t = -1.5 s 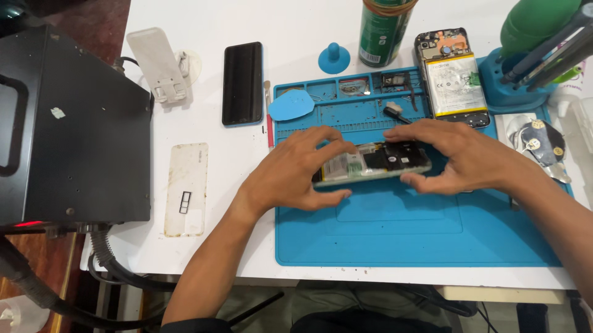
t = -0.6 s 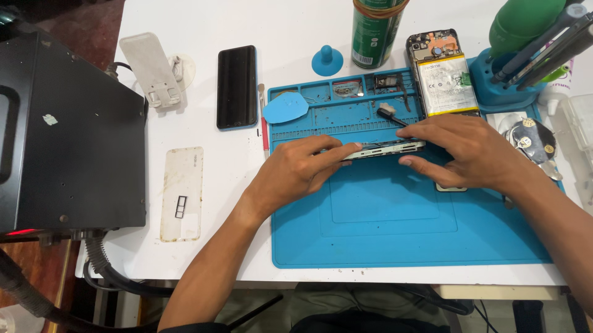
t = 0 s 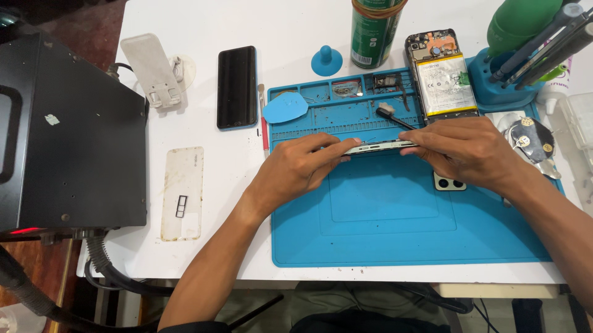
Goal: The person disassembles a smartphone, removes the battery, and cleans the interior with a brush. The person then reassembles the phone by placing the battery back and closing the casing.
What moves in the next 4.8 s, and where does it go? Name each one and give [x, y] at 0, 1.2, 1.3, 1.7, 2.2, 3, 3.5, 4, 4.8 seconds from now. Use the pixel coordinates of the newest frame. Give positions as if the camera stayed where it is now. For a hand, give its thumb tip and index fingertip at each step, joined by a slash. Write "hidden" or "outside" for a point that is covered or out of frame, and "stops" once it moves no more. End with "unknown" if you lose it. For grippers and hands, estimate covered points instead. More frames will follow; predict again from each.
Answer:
opened smartphone body with pale green frame: [367, 149] [379, 168] [379, 167] [368, 144] [371, 143] [381, 152] [378, 152] [381, 154] [364, 142]
left hand: [342, 163]/[360, 142] [363, 172]/[369, 154] [360, 172]/[367, 153] [341, 141]/[345, 129] [349, 150]/[351, 133] [370, 173]/[370, 140] [369, 170]/[369, 138] [372, 173]/[371, 138] [361, 159]/[355, 127]
right hand: [409, 155]/[405, 137] [395, 165]/[392, 154] [393, 163]/[389, 150] [406, 145]/[406, 154] [418, 141]/[434, 167] [409, 148]/[432, 171] [408, 146]/[419, 166] [402, 149]/[417, 169] [381, 171]/[399, 182]

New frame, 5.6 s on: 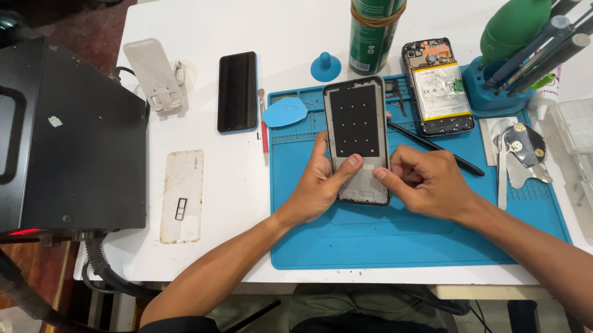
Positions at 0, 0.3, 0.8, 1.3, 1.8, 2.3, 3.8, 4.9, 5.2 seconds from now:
opened smartphone body with pale green frame: [358, 142] [360, 145] [350, 138] [363, 143] [366, 142] [357, 131] [373, 143] [359, 145] [362, 142]
left hand: [355, 159]/[349, 129] [361, 164]/[351, 129] [352, 155]/[344, 127] [363, 164]/[354, 131] [360, 169]/[348, 128] [356, 162]/[341, 118] [373, 179]/[362, 126] [375, 184]/[322, 113] [381, 185]/[327, 114]
right hand: [380, 176]/[398, 181] [380, 173]/[397, 185] [374, 180]/[396, 192] [384, 167]/[402, 176] [393, 158]/[403, 169] [396, 170]/[387, 163] [381, 176]/[376, 121] [383, 173]/[378, 164] [380, 166]/[376, 167]

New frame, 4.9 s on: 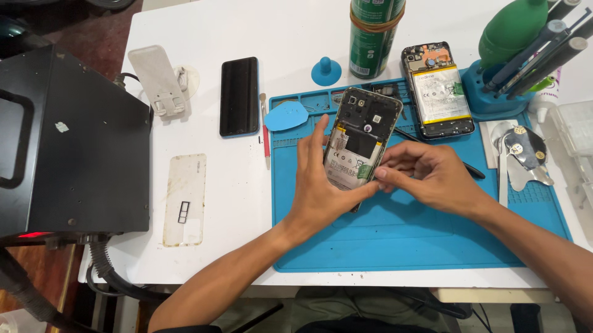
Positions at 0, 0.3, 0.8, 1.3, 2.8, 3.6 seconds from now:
opened smartphone body with pale green frame: [359, 148] [362, 144] [358, 150] [364, 163] [379, 176] [376, 176]
left hand: [375, 187]/[322, 117] [381, 188]/[327, 117] [380, 183]/[344, 113] [371, 188]/[364, 134] [385, 205]/[371, 138] [383, 207]/[374, 147]
right hand: [384, 175]/[379, 166] [381, 169]/[376, 169] [387, 166]/[375, 157] [384, 173]/[380, 140] [387, 191]/[393, 119] [389, 191]/[394, 115]

